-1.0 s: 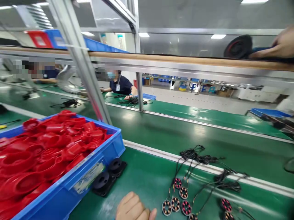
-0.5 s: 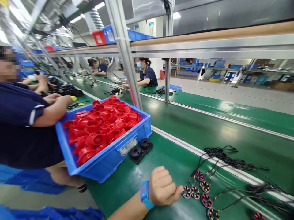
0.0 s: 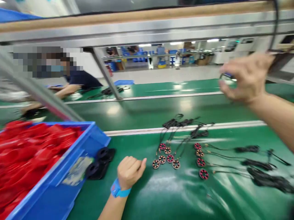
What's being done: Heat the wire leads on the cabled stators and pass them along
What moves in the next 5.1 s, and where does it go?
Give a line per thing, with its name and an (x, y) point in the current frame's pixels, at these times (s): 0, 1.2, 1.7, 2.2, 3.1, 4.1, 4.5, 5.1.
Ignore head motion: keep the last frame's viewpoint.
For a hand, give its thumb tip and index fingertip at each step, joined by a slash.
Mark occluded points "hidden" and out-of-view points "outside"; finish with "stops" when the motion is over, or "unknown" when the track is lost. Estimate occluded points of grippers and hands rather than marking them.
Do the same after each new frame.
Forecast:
bunch of four cabled stators: (225, 164) (225, 163) (225, 164) outside (281, 143) stops
copper stator with black cable: (176, 164) (176, 164) (176, 164) (176, 164) (177, 164) (184, 175) (182, 175) (172, 172)
copper stator with black cable: (156, 164) (156, 164) (156, 164) (156, 164) (156, 164) (152, 162) (159, 157) (159, 150)
copper stator with black cable: (162, 159) (162, 159) (162, 159) (162, 159) hidden (159, 160) (156, 152) (161, 144)
left hand: (145, 158)/(141, 168) (146, 152)/(142, 150) unknown

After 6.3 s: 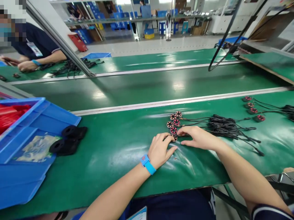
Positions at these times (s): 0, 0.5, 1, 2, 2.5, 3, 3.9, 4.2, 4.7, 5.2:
copper stator with black cable: (175, 137) (172, 144) (173, 146) (171, 150) stops
pink stator with black cable: (173, 130) (173, 130) (173, 130) (175, 130) (171, 137) (173, 138) (170, 143) stops
copper stator with black cable: (170, 124) (170, 124) (170, 124) (170, 124) (170, 124) (170, 124) (170, 126) (170, 131) (173, 133) (171, 140)
left hand: (177, 148)/(175, 141) (170, 147)/(172, 143) (174, 154)/(172, 142) (173, 138)/(174, 132) (170, 138)/(172, 135) (174, 143)/(173, 136) (171, 132)/(170, 129) (172, 135)/(171, 128) (173, 135)/(174, 129) (172, 131)/(174, 124)
right hand: (182, 145)/(178, 137) (179, 152)/(173, 140) (181, 146)/(179, 148) (182, 137)/(177, 129) (178, 143)/(174, 136) (180, 136)/(179, 138) (184, 132)/(179, 126) (179, 135)/(174, 127) (178, 132)/(180, 134) (186, 124)/(181, 122)

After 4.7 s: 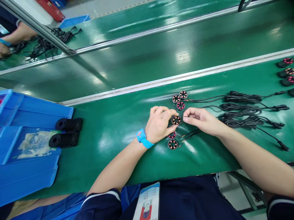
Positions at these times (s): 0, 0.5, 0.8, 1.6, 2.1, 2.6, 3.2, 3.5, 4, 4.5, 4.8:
copper stator with black cable: (175, 120) (174, 129) stops
pink stator with black cable: (181, 106) (181, 106) (178, 109) (178, 113) (175, 118) stops
copper stator with black cable: (176, 99) (176, 99) (176, 99) (176, 99) (176, 99) (175, 103) (176, 107) (178, 108) (176, 109) (175, 111) (175, 111)
left hand: (176, 122)/(177, 115) (175, 117)/(177, 109) (176, 114)/(177, 108) (180, 116)/(179, 109) (179, 115)/(174, 114) (177, 108)/(175, 104) (178, 110)/(179, 103) (180, 111)/(181, 104) (179, 115)/(176, 110) (181, 102)/(181, 92) (182, 102)/(182, 94)
right hand: (183, 119)/(185, 120) (193, 109)/(186, 106) (187, 114)/(182, 105) (187, 111)/(187, 113) (192, 107)/(183, 104) (189, 110)/(186, 100) (187, 106)/(186, 107) (187, 107)/(188, 108) (188, 105)/(183, 102) (192, 99)/(188, 87) (185, 105)/(181, 91)

